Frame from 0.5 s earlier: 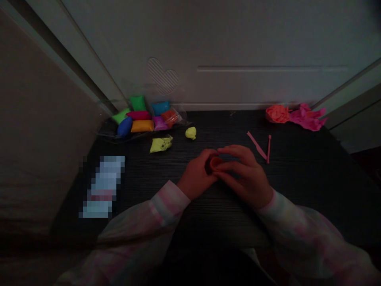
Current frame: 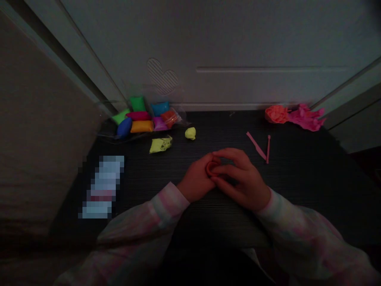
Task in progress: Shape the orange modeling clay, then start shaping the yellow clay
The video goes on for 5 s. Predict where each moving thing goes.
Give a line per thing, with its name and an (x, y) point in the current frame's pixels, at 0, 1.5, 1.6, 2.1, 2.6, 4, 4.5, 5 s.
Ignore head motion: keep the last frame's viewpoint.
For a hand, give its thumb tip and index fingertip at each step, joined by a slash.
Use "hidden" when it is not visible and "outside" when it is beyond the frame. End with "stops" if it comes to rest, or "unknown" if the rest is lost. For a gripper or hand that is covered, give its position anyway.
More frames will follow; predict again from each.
orange modeling clay piece: (213, 168) (210, 172) (210, 172) (208, 170) (207, 170) (199, 145) (209, 151) (211, 155)
left hand: (225, 178)/(221, 169) (215, 173)/(215, 176) (216, 173)/(215, 176) (217, 170)/(218, 172) (215, 169)/(214, 174) (208, 153)/(200, 140) (213, 161)/(212, 149) (205, 167)/(209, 149)
right hand: (216, 178)/(213, 174) (216, 182)/(209, 176) (216, 183)/(209, 175) (216, 184)/(208, 175) (214, 185)/(206, 177) (221, 156)/(217, 149) (221, 155)/(214, 150) (219, 160)/(212, 151)

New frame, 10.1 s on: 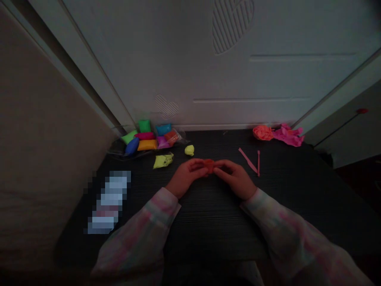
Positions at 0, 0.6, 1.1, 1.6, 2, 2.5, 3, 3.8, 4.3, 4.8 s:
right hand: (214, 170)/(211, 167) (211, 174)/(211, 165) (211, 175)/(210, 167) (210, 175)/(209, 169) (209, 178)/(208, 168) (211, 177)/(208, 169) (210, 176)/(208, 170) (212, 173)/(210, 168) stops

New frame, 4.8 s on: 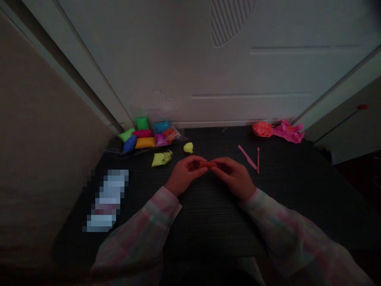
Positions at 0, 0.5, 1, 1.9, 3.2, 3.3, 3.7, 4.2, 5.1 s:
orange modeling clay piece: (207, 164) (209, 162) (210, 165) (206, 166) (204, 168) (204, 169) (204, 170) (203, 174) (208, 171)
left hand: (208, 171)/(205, 163) (205, 168)/(204, 161) (208, 164)/(210, 162) (212, 170)/(209, 164) (204, 163)/(206, 161) stops
right hand: (212, 171)/(210, 164) (213, 168)/(212, 161) (212, 170)/(213, 165) (206, 175)/(208, 165) (204, 180)/(205, 171) (203, 181)/(204, 172) (208, 176)/(205, 170) (207, 179)/(204, 172) (212, 169)/(206, 168)

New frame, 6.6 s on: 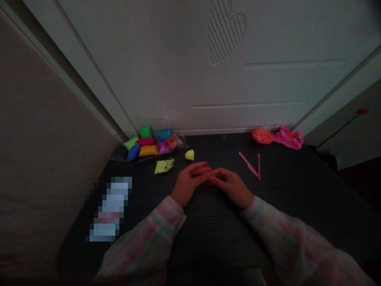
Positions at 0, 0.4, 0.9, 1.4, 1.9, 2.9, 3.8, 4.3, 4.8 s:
orange modeling clay piece: (208, 173) (208, 171) (204, 169) (204, 173) (205, 174) (198, 175) (210, 173) (213, 176) (209, 178)
left hand: (209, 175)/(208, 164) (207, 171)/(207, 169) (201, 156)/(208, 154) (203, 156)/(210, 160) (211, 165)/(203, 152) (190, 156)/(197, 174) (201, 158)/(214, 150) (199, 159)/(214, 150) (195, 159)/(207, 149)
right hand: (208, 179)/(208, 178) (208, 179)/(210, 169) (206, 172)/(201, 166) (219, 164)/(218, 155) (225, 161)/(220, 155) (225, 160)/(219, 155) (212, 161)/(211, 147) (214, 162)/(213, 149) unknown

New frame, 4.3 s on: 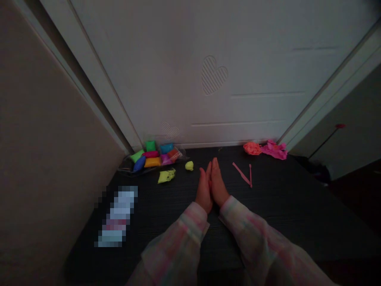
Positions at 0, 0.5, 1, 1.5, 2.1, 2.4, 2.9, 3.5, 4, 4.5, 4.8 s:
orange modeling clay piece: (210, 184) (207, 186) (204, 187) (210, 185) (210, 173) (207, 174) (210, 190) (203, 190) (209, 194) (215, 198) hidden
left hand: (198, 168)/(211, 161) (195, 169)/(205, 160) (195, 169)/(205, 160) (197, 168)/(211, 161) (187, 167)/(205, 164) (189, 165)/(203, 164) (187, 163)/(198, 164) (184, 164)/(194, 165) (182, 164)/(192, 165) (181, 164)/(191, 166) (177, 162)/(189, 165)

